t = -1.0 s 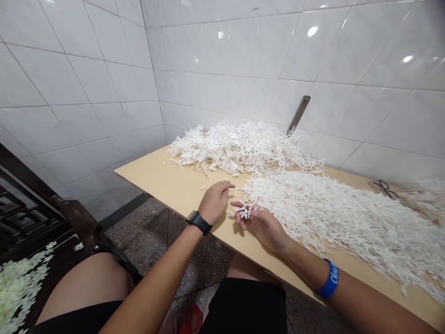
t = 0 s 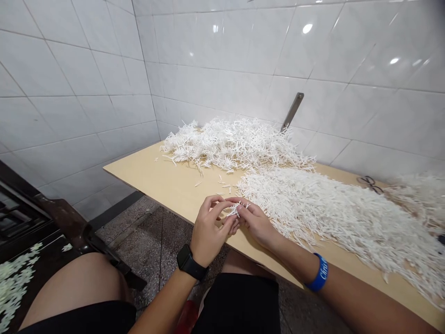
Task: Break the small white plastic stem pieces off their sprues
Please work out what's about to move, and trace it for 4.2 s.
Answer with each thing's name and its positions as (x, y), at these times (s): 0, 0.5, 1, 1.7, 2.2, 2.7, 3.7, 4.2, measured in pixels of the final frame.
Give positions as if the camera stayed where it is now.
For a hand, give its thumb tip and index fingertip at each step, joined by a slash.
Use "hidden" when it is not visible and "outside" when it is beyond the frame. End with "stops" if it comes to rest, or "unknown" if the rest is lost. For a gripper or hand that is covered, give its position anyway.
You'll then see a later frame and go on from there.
small white plastic stem sprig: (235, 210) (228, 211) (237, 207) (237, 205) (235, 197) (236, 200) (232, 198) (222, 191)
left hand: (231, 215)/(235, 207) (225, 212)/(224, 217) (234, 199)/(241, 202) (237, 194)/(243, 201) (226, 187)/(235, 187) (235, 195)/(246, 191) (230, 191)/(240, 194) (226, 189)/(231, 187)
right hand: (233, 207)/(224, 202) (228, 217)/(224, 217) (235, 211)/(235, 222) (228, 212)/(235, 229) (244, 196)/(246, 209) (235, 210)/(244, 223) (234, 210)/(243, 223) (242, 197)/(255, 214)

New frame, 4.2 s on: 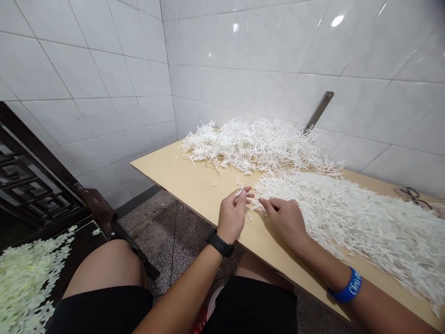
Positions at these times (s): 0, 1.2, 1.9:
right hand: (261, 199)/(274, 219) (240, 242)/(235, 243) (226, 258)/(228, 256)

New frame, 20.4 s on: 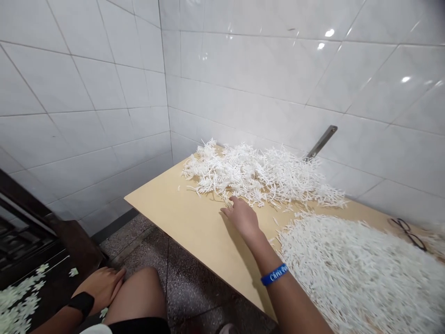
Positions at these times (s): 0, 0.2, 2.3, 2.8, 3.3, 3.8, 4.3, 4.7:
white plastic sprue with long curved runner: hidden (227, 196) outside outside outside outside outside outside
right hand: (226, 209)/(228, 204) (230, 196)/(227, 204) unknown

